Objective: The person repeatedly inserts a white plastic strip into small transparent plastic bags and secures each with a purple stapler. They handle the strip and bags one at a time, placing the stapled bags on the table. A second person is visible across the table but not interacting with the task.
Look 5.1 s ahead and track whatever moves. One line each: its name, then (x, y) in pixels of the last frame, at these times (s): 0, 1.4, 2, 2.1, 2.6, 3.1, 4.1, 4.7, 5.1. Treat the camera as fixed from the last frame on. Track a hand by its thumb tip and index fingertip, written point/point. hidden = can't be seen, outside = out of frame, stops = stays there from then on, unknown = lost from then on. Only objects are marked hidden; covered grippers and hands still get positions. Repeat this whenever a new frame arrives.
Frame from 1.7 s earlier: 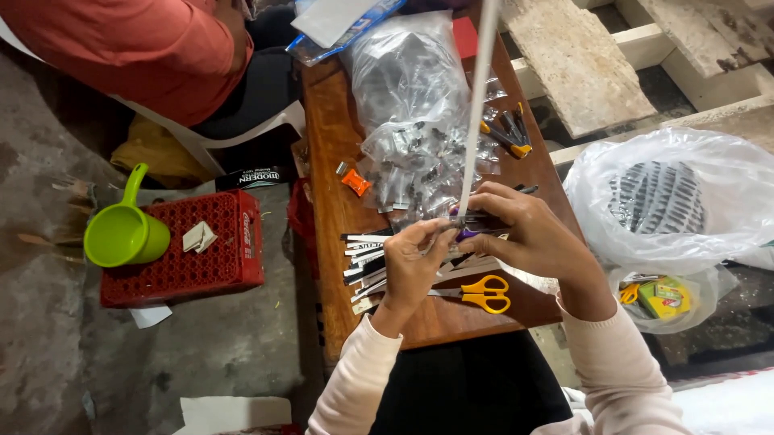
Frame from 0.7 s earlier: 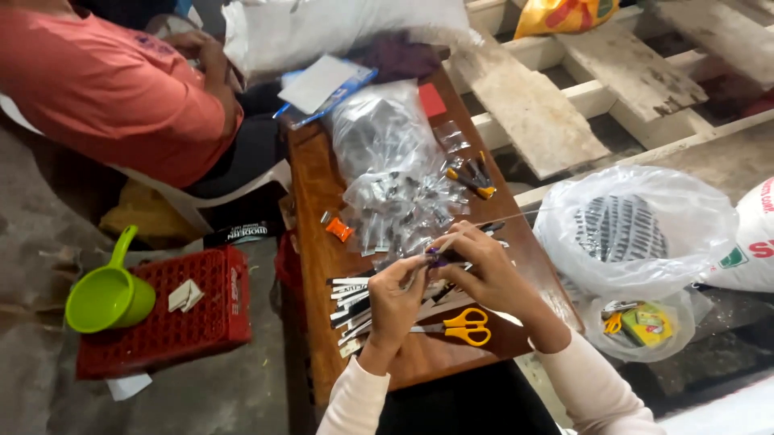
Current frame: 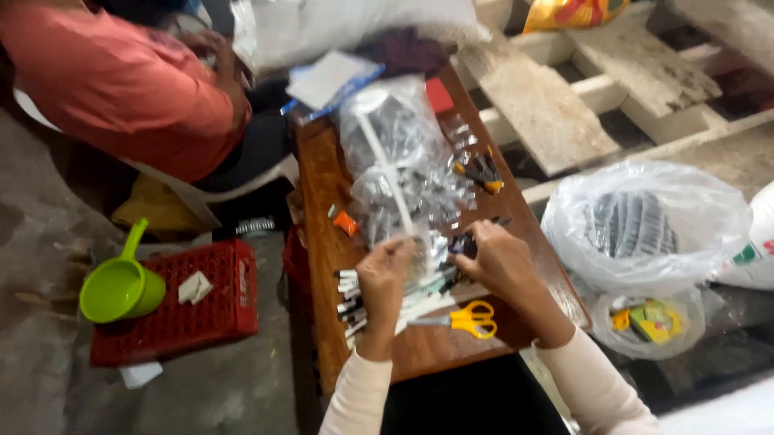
white strip with stapled sachets: (397, 197) (374, 207) (378, 198) (378, 192) (369, 187) (370, 193) (397, 191) (396, 204) (412, 196)
purple stapler: (466, 247) (474, 268) stops
small clear plastic bag: hidden (446, 184) (467, 178) (464, 181) (401, 234) (400, 237) (418, 245) (430, 215) (427, 251)
left hand: (412, 241)/(412, 237) (391, 240)/(391, 237) (395, 243)/(394, 238) (398, 245)/(397, 240) (393, 244)/(392, 237) (389, 243)/(386, 234) (408, 247)/(411, 243) (408, 242)/(407, 235) (427, 252)/(425, 246)
right hand: (456, 261)/(469, 237) (447, 188)/(449, 176) (477, 165)/(473, 161) (475, 166)/(472, 168) (417, 234)/(417, 230) (426, 226)/(415, 227) (417, 227)/(418, 231) (430, 206)/(438, 211) (422, 231)/(427, 223)

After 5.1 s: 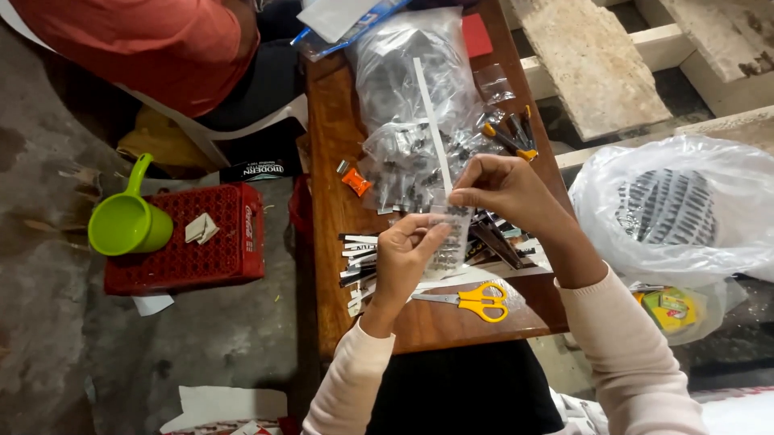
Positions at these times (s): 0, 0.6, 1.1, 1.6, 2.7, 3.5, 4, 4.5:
white strip with stapled sachets: (440, 160) (450, 158) (437, 155) (422, 159) (420, 165) (426, 149) stops
small clear plastic bag: (450, 225) (449, 234) (442, 232) (437, 227) (437, 226) (439, 235) stops
left hand: (450, 225)/(448, 218) (429, 225)/(447, 220) (445, 230)/(444, 226) (438, 220)/(437, 218) (433, 220)/(433, 215) (418, 210)/(438, 210) (438, 220)/(438, 214) (439, 226)/(438, 217)
right hand: (447, 202)/(454, 193) (448, 204)/(454, 189) (437, 212)/(439, 192) (450, 196)/(445, 164) (458, 185)/(452, 169) (432, 205)/(439, 207) stops

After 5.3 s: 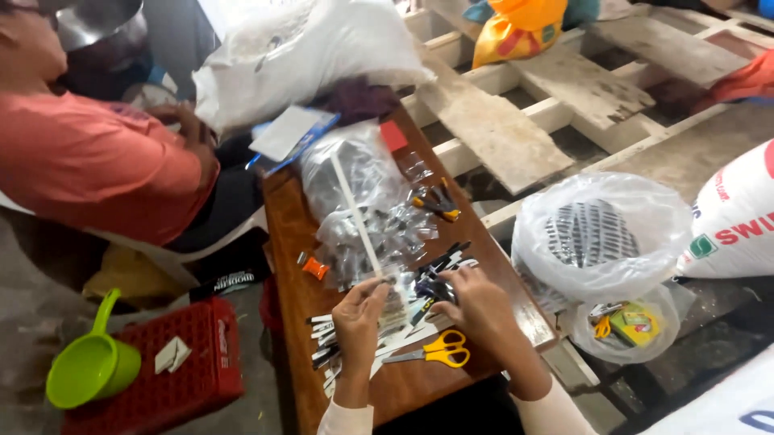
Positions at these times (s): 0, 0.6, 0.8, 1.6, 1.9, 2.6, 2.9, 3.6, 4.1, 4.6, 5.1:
purple stapler: (438, 290) (454, 280) (465, 263) (407, 225) (406, 224) (413, 223) (416, 221) (414, 228) (408, 231) (410, 234) (403, 234)
right hand: (433, 308)/(441, 275) (445, 294)/(450, 278) (457, 279)/(460, 260) (404, 222)/(400, 216) (408, 218)/(402, 213) (414, 216)/(407, 210) (416, 213)/(411, 209) (410, 222)/(405, 215) (405, 228)/(398, 220) (413, 229)/(403, 221) (402, 234)/(397, 227)

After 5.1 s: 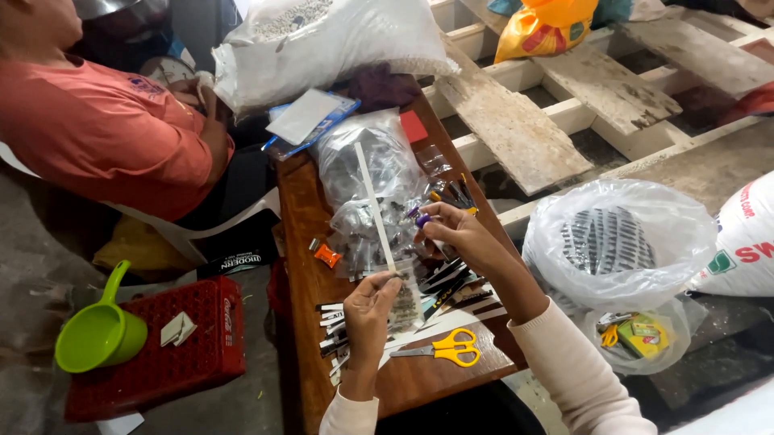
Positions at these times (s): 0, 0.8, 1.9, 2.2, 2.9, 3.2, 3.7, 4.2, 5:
white strip with stapled sachets: (382, 233) (382, 234) (374, 229) (377, 229) (392, 214) (406, 237) (415, 240) (411, 244) (281, 230)
purple stapler: (427, 227) (423, 228) (426, 235) (420, 259) (413, 274) (410, 274) (402, 273) (401, 270) (415, 276)
small clear plastic bag: (403, 291) (404, 290) (399, 292) (397, 289) (394, 289) (392, 289) hidden hidden (353, 277)
left hand: (396, 282)/(398, 277) (396, 282)/(397, 277) (395, 280)/(395, 276) (399, 280)/(396, 276) (398, 285)/(399, 277) (397, 285)/(397, 277) (394, 283)/(396, 275) (395, 287)/(395, 276) (339, 273)/(340, 275)
right hand: (424, 227)/(418, 219) (419, 229)/(416, 223) (427, 247)/(416, 226) (413, 284)/(405, 250) (399, 300)/(395, 266) (394, 299)/(397, 269) (390, 289)/(398, 272) (388, 286)/(394, 268) (415, 286)/(423, 261)

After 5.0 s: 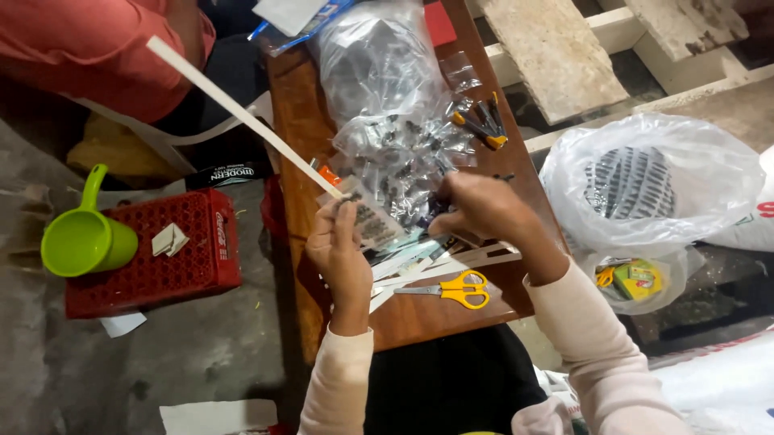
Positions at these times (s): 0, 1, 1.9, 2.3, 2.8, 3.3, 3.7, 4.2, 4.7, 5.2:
white strip with stapled sachets: (281, 146) (356, 151) (399, 142) (392, 142) (404, 137) (413, 139) (395, 145) (412, 147) (413, 160) (410, 154)
purple stapler: (435, 211) (455, 234) stops
small clear plastic bag: (366, 210) (396, 229) (419, 230) (416, 232) (415, 230) (413, 229) (412, 228) hidden hidden hidden
small clear plastic bag: hidden (437, 196) (423, 193) (410, 213) (419, 218) (423, 218) (440, 170) (421, 216) (419, 219) (417, 226)
left hand: (350, 204)/(351, 207) (389, 215)/(389, 210) (420, 231)/(422, 227) (417, 224)/(417, 218) (419, 227)/(415, 219) (421, 226)/(418, 220) (412, 220)/(412, 213) (420, 224)/(418, 228) (420, 225)/(419, 229) (413, 220)/(415, 211)
right hand: (434, 224)/(445, 195) (445, 180)/(434, 180) (432, 196)/(423, 187) (425, 198)/(409, 197) (424, 203)/(415, 200) (418, 203)/(421, 203) (448, 158)/(448, 158) (423, 201)/(430, 200) (418, 200)/(423, 185) (415, 204)/(418, 185)

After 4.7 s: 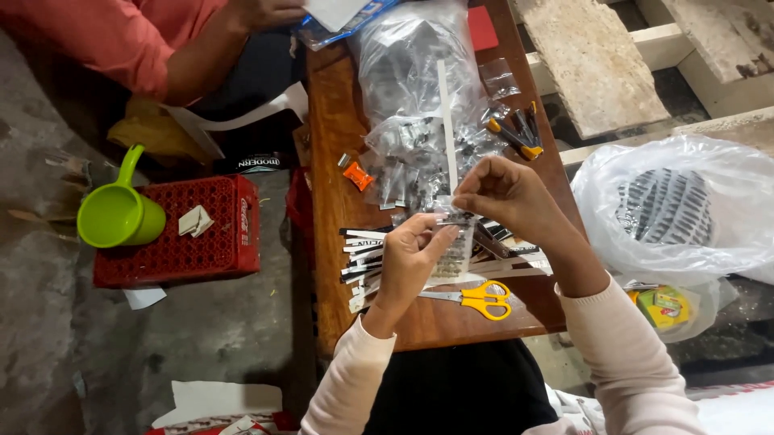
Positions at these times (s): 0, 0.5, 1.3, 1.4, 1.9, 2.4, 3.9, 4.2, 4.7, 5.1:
white strip with stapled sachets: (451, 163) (450, 157) (437, 150) (437, 148) (436, 152) (443, 150) (440, 147) (456, 154) (469, 192) (472, 183)
purple stapler: (490, 242) (490, 242) (490, 242) (490, 242) (490, 242) (490, 242) (472, 208) (470, 223) stops
small clear plastic bag: (452, 224) (451, 230) (448, 223) (449, 222) (448, 225) (450, 231) (442, 232) (443, 236) (445, 251) (445, 252)
left hand: (451, 230)/(450, 234) (447, 224)/(449, 215) (444, 224)/(441, 217) (444, 223)/(442, 215) stops
right hand: (454, 204)/(460, 189) (450, 208)/(455, 190) (469, 193)/(467, 168) (464, 202)/(463, 173) (458, 209)/(455, 180) (450, 209)/(456, 176) (455, 234)/(447, 185) (446, 250)/(449, 213) (440, 252)/(452, 223) (439, 252)/(452, 222)

